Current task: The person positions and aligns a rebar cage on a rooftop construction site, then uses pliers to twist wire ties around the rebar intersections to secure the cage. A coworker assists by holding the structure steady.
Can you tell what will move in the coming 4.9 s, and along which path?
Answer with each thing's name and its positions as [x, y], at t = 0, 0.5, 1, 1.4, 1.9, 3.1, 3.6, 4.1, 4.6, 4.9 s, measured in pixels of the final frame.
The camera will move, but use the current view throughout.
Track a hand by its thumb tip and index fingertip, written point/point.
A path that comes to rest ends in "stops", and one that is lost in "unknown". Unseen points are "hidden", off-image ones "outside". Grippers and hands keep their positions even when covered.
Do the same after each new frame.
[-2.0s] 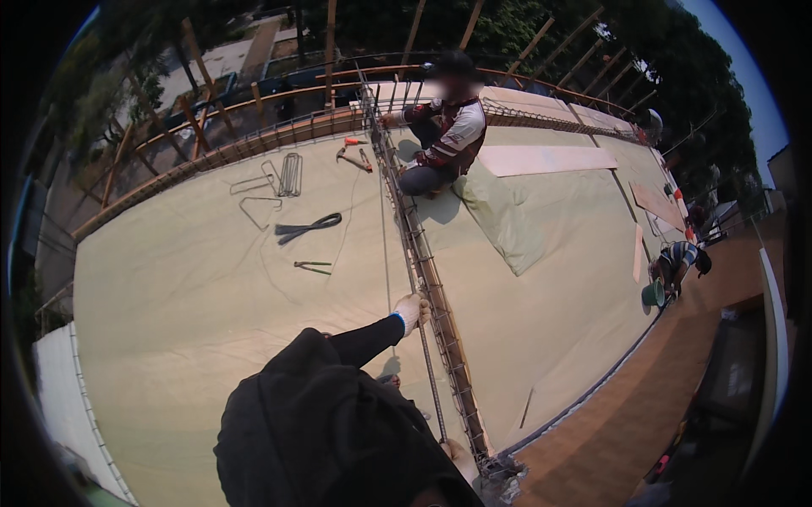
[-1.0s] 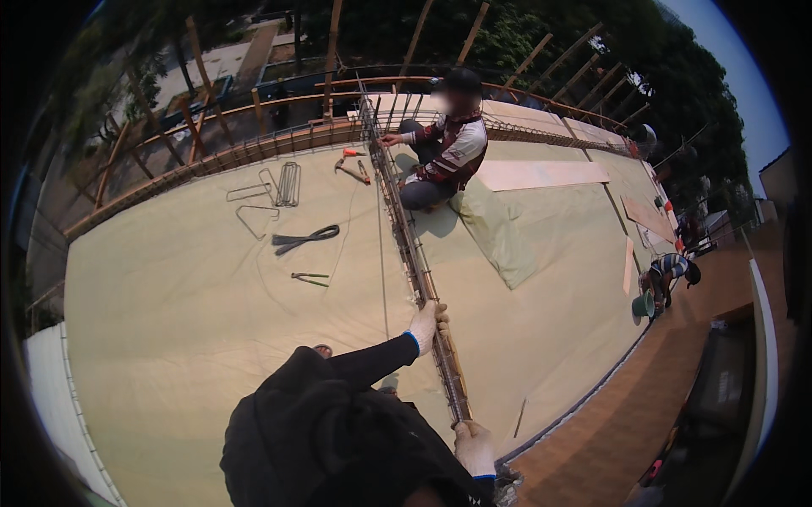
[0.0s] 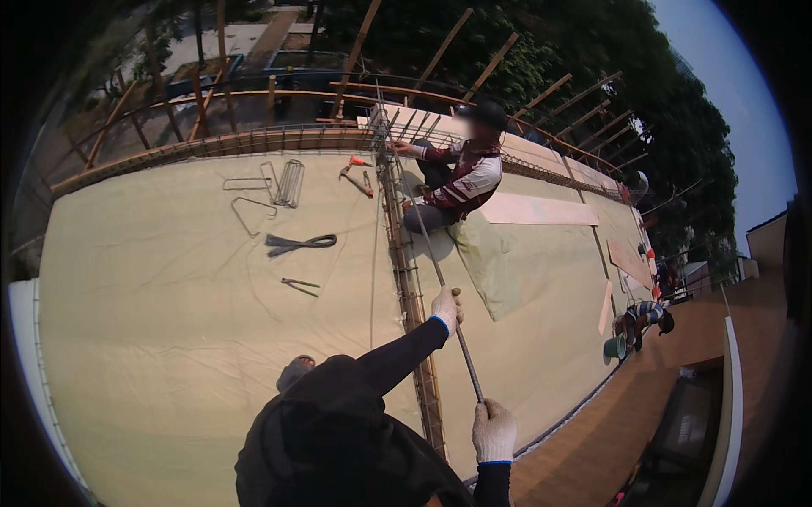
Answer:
long steel rebar rod: [436, 269] [431, 289] [453, 292] [437, 275] [435, 272] [414, 283] [408, 287] [408, 285] [410, 293] [420, 302]
left hand: [446, 286]/[456, 290] [451, 355]/[458, 364] [455, 327]/[464, 338] [448, 311]/[455, 322] [442, 311]/[447, 320] [412, 281]/[411, 279] [412, 335]/[413, 345] [407, 282]/[408, 292] [418, 351]/[421, 359] [421, 307]/[425, 312]
right hand: [481, 405]/[482, 404] [463, 425]/[463, 420] [482, 389]/[484, 385] [481, 418]/[484, 424] [485, 422]/[485, 428] [429, 367]/[427, 372] [417, 316]/[416, 316] [439, 413]/[440, 418] [422, 314]/[418, 326] [449, 333]/[446, 333]

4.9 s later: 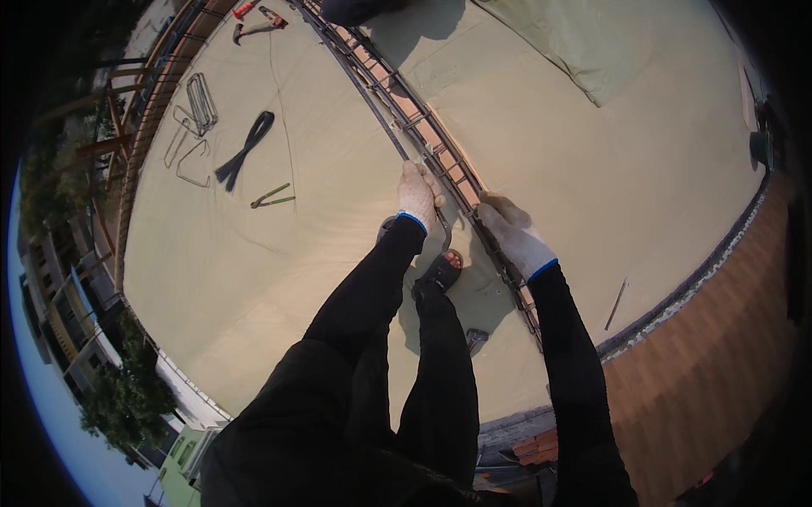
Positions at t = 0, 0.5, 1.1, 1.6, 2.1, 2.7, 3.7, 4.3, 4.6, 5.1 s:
long steel rebar rod: [403, 155] [359, 79] [322, 34] [298, 0] outside outside outside outside [316, 0] outside
left hand: [410, 163]/[423, 171] [357, 74]/[366, 83] [320, 19]/[330, 19] outside [211, 11]/[218, 11] outside outside outside outside outside
right hand: [480, 215]/[480, 206] [373, 145]/[380, 138] [320, 41]/[327, 46] outside outside outside outside outside outside outside

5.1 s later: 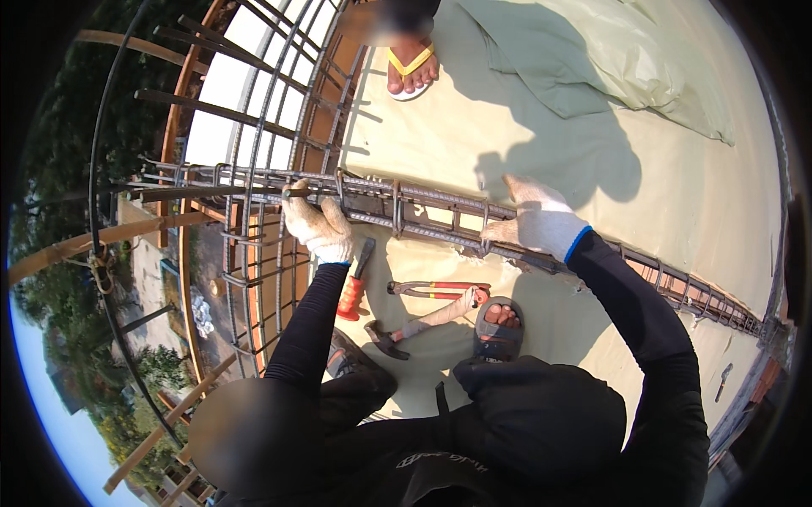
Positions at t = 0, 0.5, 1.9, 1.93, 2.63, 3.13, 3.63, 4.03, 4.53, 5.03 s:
long steel rebar rod: [488, 226] [477, 224] [468, 233] [468, 233] [471, 236] [472, 235] [473, 234] [474, 232] [469, 228] [460, 233]
long rebar cage with stirrups: [558, 251] [538, 237] [545, 228] [545, 228] [540, 230] [542, 227] [543, 226] stops
left hand: [323, 198]/[305, 183] [325, 201]/[309, 180] [337, 201]/[316, 190] [337, 202]/[315, 191] [333, 199]/[311, 187] [333, 199]/[311, 187] [337, 199]/[305, 183] [339, 198]/[310, 186] [337, 199]/[307, 187] [309, 192]/[280, 179]
right hand: [482, 230]/[497, 174] [516, 246]/[509, 212] [519, 265]/[521, 222] [520, 265]/[521, 222] [511, 259]/[516, 218] [518, 263]/[517, 217] [518, 263]/[517, 216] [511, 261]/[518, 218] stops

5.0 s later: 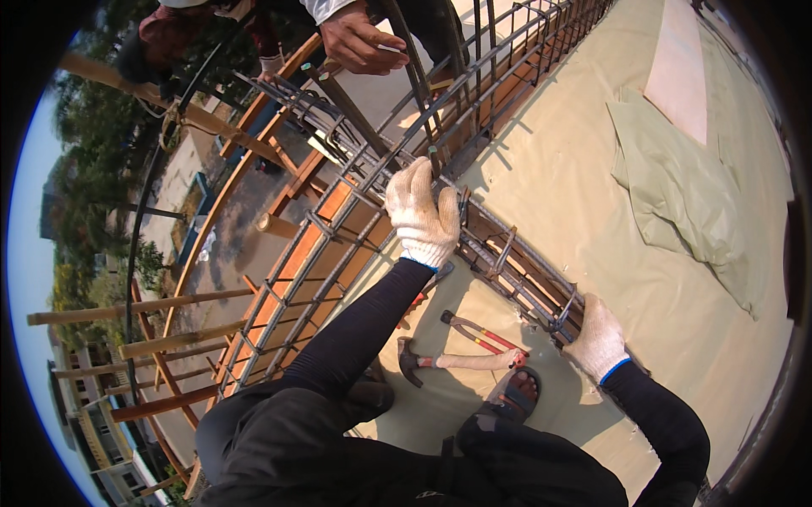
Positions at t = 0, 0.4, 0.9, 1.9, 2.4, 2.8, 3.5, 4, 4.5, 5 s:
left hand: [442, 191]/[427, 163] [445, 186]/[431, 164] [417, 209]/[417, 199] [426, 177]/[450, 174] [410, 166]/[427, 167] [440, 183]/[443, 181] [423, 180]/[434, 180] [426, 204]/[395, 194] [461, 182]/[450, 182] [446, 182]/[438, 174]

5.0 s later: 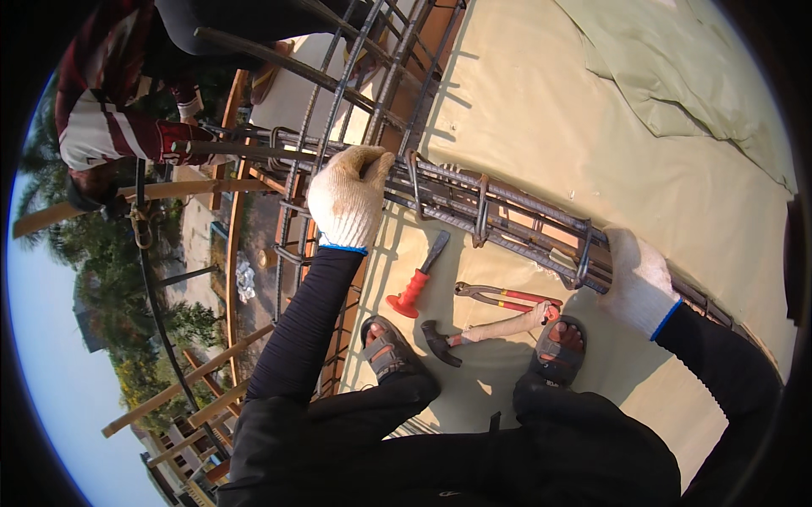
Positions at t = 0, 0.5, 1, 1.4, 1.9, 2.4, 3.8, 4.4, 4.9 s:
long steel rebar rod: [558, 243] [558, 238] [565, 243] [573, 243] [579, 247] [578, 245] [581, 250] [592, 256] [590, 256]
left hand: [389, 159]/[379, 153] [395, 204]/[390, 172] [474, 262]/[476, 262] [423, 214]/[440, 204] [429, 203]/[438, 182] [421, 201]/[446, 188] [473, 216]/[461, 224] [536, 301]/[537, 229] [538, 284]/[527, 247]
right hand: [599, 288]/[609, 240] [616, 302]/[617, 249] [615, 302]/[616, 251] [610, 296]/[615, 250] [615, 294]/[616, 244] [614, 295]/[616, 243] [610, 297]/[610, 247] stops

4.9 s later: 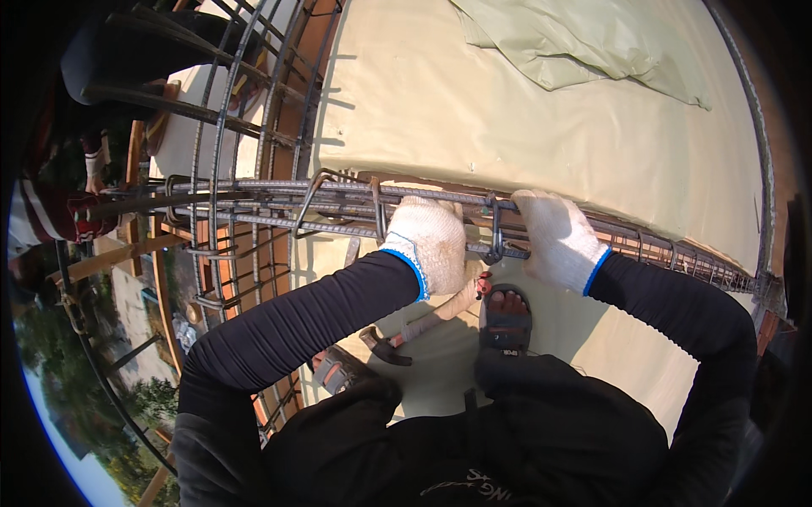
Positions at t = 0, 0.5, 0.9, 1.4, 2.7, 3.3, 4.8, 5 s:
long steel rebar rod: [507, 218] [510, 219] [509, 220] [509, 218] [541, 231] [591, 239] [608, 242] [606, 244]
long rebar cage with stirrups: [523, 228] [522, 228] [523, 226] [527, 224] [558, 235] [610, 245] [635, 253] [636, 255]
left hand: [462, 261]/[441, 227] [475, 274]/[470, 236] [493, 300]/[467, 259] [409, 191]/[429, 200] [427, 204]/[425, 226] [421, 202]/[417, 224] [394, 198]/[395, 217] [394, 200]/[395, 219]
right hand: [536, 249]/[526, 209] [533, 248]/[524, 209] [529, 245]/[523, 207] [532, 240]/[522, 211] [559, 215]/[560, 211] [666, 210]/[672, 192] [670, 232]/[672, 227] [668, 228]/[676, 220]

